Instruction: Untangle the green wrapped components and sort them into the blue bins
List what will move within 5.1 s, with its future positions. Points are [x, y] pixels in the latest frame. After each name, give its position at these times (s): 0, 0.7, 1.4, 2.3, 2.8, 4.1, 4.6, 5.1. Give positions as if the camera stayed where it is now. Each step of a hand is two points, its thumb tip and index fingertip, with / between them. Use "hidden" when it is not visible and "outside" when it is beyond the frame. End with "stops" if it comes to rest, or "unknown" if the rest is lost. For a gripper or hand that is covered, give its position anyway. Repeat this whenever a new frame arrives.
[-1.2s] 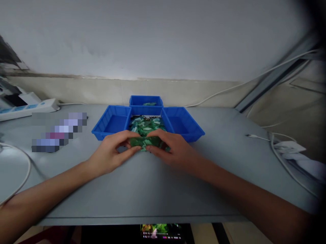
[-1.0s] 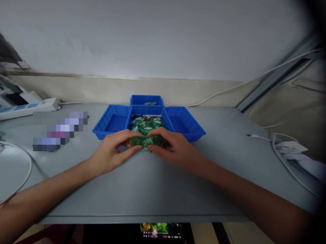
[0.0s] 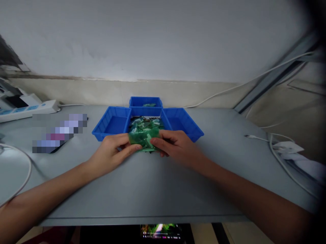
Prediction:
left hand: [139, 146]/[133, 152] [143, 162]/[151, 153] [138, 145]/[141, 137] [138, 149]/[142, 141] [133, 146]/[144, 135] [137, 145]/[135, 152] [140, 160]/[145, 156] [137, 146]/[141, 136]
right hand: [150, 139]/[163, 151] [146, 153]/[152, 149] [155, 139]/[155, 123] [153, 149]/[147, 132] [153, 147]/[147, 133] [152, 143]/[165, 152] [143, 160]/[152, 153] [154, 147]/[158, 147]

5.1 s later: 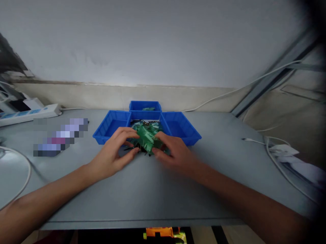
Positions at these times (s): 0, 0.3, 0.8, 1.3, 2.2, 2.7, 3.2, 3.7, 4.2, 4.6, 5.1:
small green plastic packet: [146, 139] [146, 140] [145, 142] [144, 143] [145, 145] [145, 141] [145, 150] [141, 152] [143, 152] [146, 149] [145, 150]
left hand: [137, 149]/[141, 139] [137, 150]/[138, 144] [132, 148]/[142, 135] [136, 146]/[131, 155] [131, 147]/[141, 138] [137, 150]/[134, 155] [141, 157]/[137, 162] [140, 163]/[141, 164] [141, 170]/[143, 170] [138, 161]/[140, 163] [132, 152]/[119, 160]
right hand: [154, 150]/[158, 150] [153, 145]/[152, 137] [155, 141]/[153, 133] [152, 142]/[153, 149] [156, 140]/[153, 138] [152, 145]/[158, 151] [168, 182]/[174, 174] [144, 166]/[144, 160] [142, 169]/[146, 161] [152, 154]/[150, 155] [153, 153]/[152, 156]

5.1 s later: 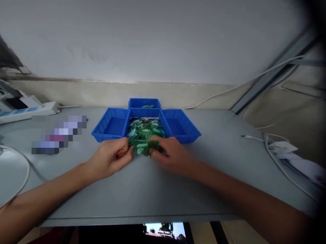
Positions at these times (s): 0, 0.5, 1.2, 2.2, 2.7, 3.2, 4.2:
left hand: [131, 149]/[118, 157] [132, 161]/[110, 174] [136, 160]/[118, 167] [131, 159]/[130, 160] [134, 147]/[130, 147] [136, 148]/[126, 154] [134, 147]/[126, 154]
right hand: [152, 150]/[151, 154] [151, 154]/[150, 155] [151, 153]/[150, 156] [153, 150]/[154, 155] [152, 150]/[151, 153] [148, 148]/[146, 138] [147, 147]/[155, 154]

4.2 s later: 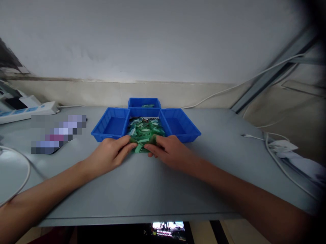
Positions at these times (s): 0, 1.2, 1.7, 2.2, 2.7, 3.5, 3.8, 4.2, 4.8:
small green plastic packet: [143, 144] [142, 145] [142, 145] [143, 144] [149, 146] [150, 146] [151, 148] [151, 150] [150, 151]
left hand: [134, 146]/[126, 153] [133, 147]/[128, 153] [136, 151]/[129, 155] [138, 154]/[136, 153] [140, 164]/[147, 148] [137, 159]/[135, 157] [133, 155]/[121, 161] [133, 153]/[119, 160] [131, 156]/[129, 156]
right hand: [147, 146]/[155, 153] [145, 148]/[154, 156] [145, 148]/[155, 157] [144, 151]/[148, 155] [148, 153]/[153, 156] [148, 150]/[160, 155] [148, 152]/[162, 157] [147, 156]/[162, 160] [147, 157]/[161, 161]

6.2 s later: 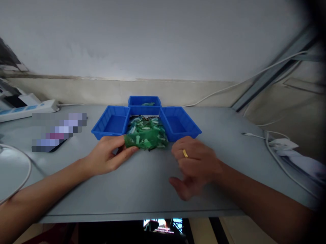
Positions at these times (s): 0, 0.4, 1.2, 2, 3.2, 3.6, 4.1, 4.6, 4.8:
small green plastic packet: [142, 140] [144, 140] [142, 134] [142, 135] [143, 136] [142, 138] [144, 149] [145, 142] [145, 140]
left hand: [134, 149]/[129, 154] [136, 150]/[130, 154] [134, 144]/[129, 148] [136, 144]/[134, 147] [135, 146]/[137, 149] [136, 150]/[138, 149] [139, 167]/[140, 162] [135, 147]/[137, 141] [134, 146]/[138, 144]
right hand: [169, 177]/[196, 174] [158, 153]/[173, 162] [157, 154]/[150, 153] [154, 150]/[148, 150] [149, 149]/[146, 144] [149, 150]/[147, 146] [143, 169]/[148, 154] [148, 147]/[152, 148] [149, 145]/[147, 143]

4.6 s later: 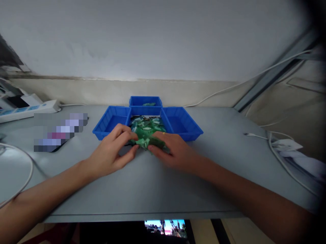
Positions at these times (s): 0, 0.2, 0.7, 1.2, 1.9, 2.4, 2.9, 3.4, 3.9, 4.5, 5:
small green plastic packet: [146, 142] [146, 141] [146, 135] [147, 149] [149, 154] [147, 149] [150, 150] [149, 146] [148, 149] [147, 149] [151, 149]
left hand: [136, 147]/[138, 142] [135, 147]/[139, 144] [134, 146]/[140, 140] [136, 159]/[141, 155] [139, 160]/[139, 160] [139, 153]/[132, 159] [145, 167]/[149, 163] [142, 149]/[138, 145] [140, 151]/[132, 155] [138, 156]/[132, 159] [141, 152]/[139, 153]
right hand: [149, 147]/[152, 148] [150, 146]/[148, 143] [152, 140]/[151, 125] [153, 148]/[152, 142] [159, 153]/[155, 158] [151, 154]/[159, 160] [155, 157]/[146, 148] [151, 152]/[152, 155] [151, 153]/[153, 149] [155, 152]/[156, 149] [162, 150]/[158, 146]

